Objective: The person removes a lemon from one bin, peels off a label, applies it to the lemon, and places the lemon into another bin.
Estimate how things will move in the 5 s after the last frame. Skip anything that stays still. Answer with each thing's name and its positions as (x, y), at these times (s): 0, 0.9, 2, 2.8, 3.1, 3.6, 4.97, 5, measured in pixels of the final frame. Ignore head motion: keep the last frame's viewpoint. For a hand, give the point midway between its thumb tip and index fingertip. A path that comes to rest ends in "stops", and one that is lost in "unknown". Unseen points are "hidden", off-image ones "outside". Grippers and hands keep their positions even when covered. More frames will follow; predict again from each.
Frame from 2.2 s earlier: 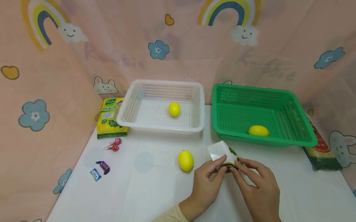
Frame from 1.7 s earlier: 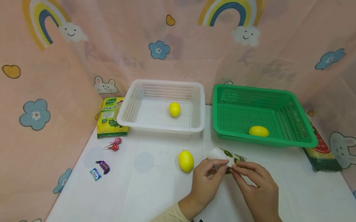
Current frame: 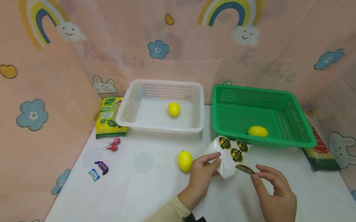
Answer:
yellow lemon: (185, 161) (185, 161) (187, 161) (208, 156) (209, 157) (206, 156) stops
white sticker sheet: (229, 154) (242, 160) stops
black and gold oval label: (245, 169) (248, 170) (241, 167) (220, 158) (214, 159) (211, 159) (205, 156) (206, 156)
black and gold oval label: (224, 143) (234, 155) (226, 158) hidden hidden hidden hidden hidden
left hand: (228, 158) (231, 169) (194, 160) (215, 159) (212, 154) (207, 151) (202, 148) (203, 148)
right hand: (258, 171) (261, 173) (251, 167) (229, 156) (224, 154) (221, 155) (216, 157) (215, 157)

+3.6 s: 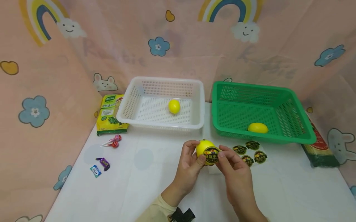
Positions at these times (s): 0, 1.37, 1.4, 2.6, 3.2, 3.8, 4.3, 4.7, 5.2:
yellow lemon: (206, 152) (205, 152) (205, 152) (206, 155) (209, 157) (209, 155) (208, 154) (210, 156) (208, 159)
right hand: (221, 152) (216, 153) (215, 153) (212, 152) (208, 151) (214, 143) (220, 141) (208, 156) (208, 150)

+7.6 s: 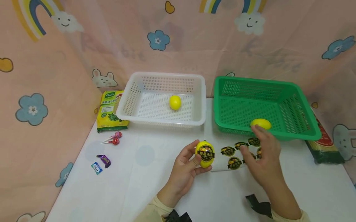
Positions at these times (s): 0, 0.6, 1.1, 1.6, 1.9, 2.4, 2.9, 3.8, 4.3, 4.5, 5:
yellow lemon: (205, 154) (205, 143) (240, 106) (240, 119) (246, 118) (243, 117) stops
yellow lemon: (175, 102) (175, 102) (175, 102) (175, 102) (175, 102) (175, 102) (175, 102) (175, 104) (176, 99) (183, 86) (173, 131)
black and gold oval label: (206, 154) (206, 141) (244, 101) hidden hidden hidden hidden hidden hidden hidden hidden
left hand: (206, 146) (206, 134) (251, 100) (253, 114) (257, 110) (217, 116) (182, 91) (186, 101) (187, 97) (192, 85) (185, 129)
right hand: (250, 137) (290, 133) (289, 133) (289, 133) (289, 133) (290, 130) (217, 112) (195, 123) stops

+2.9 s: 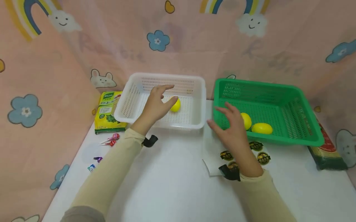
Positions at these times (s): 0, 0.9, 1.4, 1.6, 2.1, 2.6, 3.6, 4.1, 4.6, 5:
yellow lemon: (176, 105) (175, 106) (176, 100) (182, 88) (172, 134) (175, 151) stops
white sticker sheet: (229, 163) (229, 163) (229, 163) (229, 163) (229, 163) (229, 163) (229, 163) (240, 159) (240, 156) (232, 164)
black and gold oval label: (226, 155) (226, 155) (226, 155) (226, 155) (226, 155) (226, 155) (226, 155) (234, 151) (230, 151) (227, 157)
left hand: (181, 93) (186, 103) (187, 98) (192, 87) (184, 132) (187, 149) (226, 159) (232, 153) (227, 155) (224, 162)
right hand: (218, 115) (195, 126) (195, 126) (194, 126) (194, 125) (195, 125) (237, 153) (239, 153) (240, 153) (232, 155)

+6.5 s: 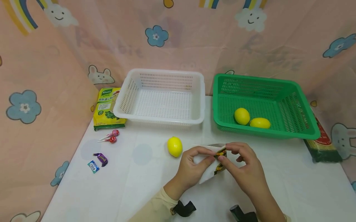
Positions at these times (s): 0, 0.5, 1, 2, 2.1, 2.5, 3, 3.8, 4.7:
white sticker sheet: (216, 158) (214, 154) (217, 157) (237, 155) (237, 155) (242, 154) (239, 154) (225, 142) (225, 173)
black and gold oval label: (221, 152) (223, 152) (223, 151) (235, 160) (235, 160) (237, 160) (236, 160) (241, 163) (242, 154)
left hand: (220, 156) (219, 157) (219, 150) (229, 149) (229, 149) (232, 152) (232, 150) (215, 137) (206, 141)
right hand: (226, 152) (229, 152) (235, 151) (248, 164) (248, 164) (251, 164) (250, 164) (254, 164) (254, 158)

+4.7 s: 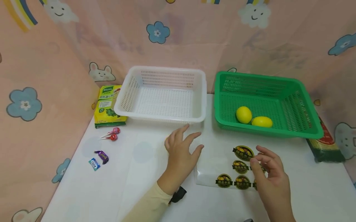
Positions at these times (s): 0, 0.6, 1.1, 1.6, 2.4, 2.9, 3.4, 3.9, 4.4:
yellow lemon: (177, 145) (178, 145) (190, 139) (201, 143) (204, 149) (207, 152) (211, 156) (210, 156) (212, 159)
black and gold oval label: (244, 153) (237, 151) (223, 148) (211, 145) (205, 152) (208, 153) (211, 159) (211, 157) (213, 162)
left hand: (207, 140) (187, 142) (197, 140) (207, 145) (202, 143) (205, 146) (206, 145) (203, 143) (207, 148)
right hand: (255, 158) (248, 155) (234, 149) (222, 146) (219, 148) (211, 154) (207, 153) (212, 153) (207, 158)

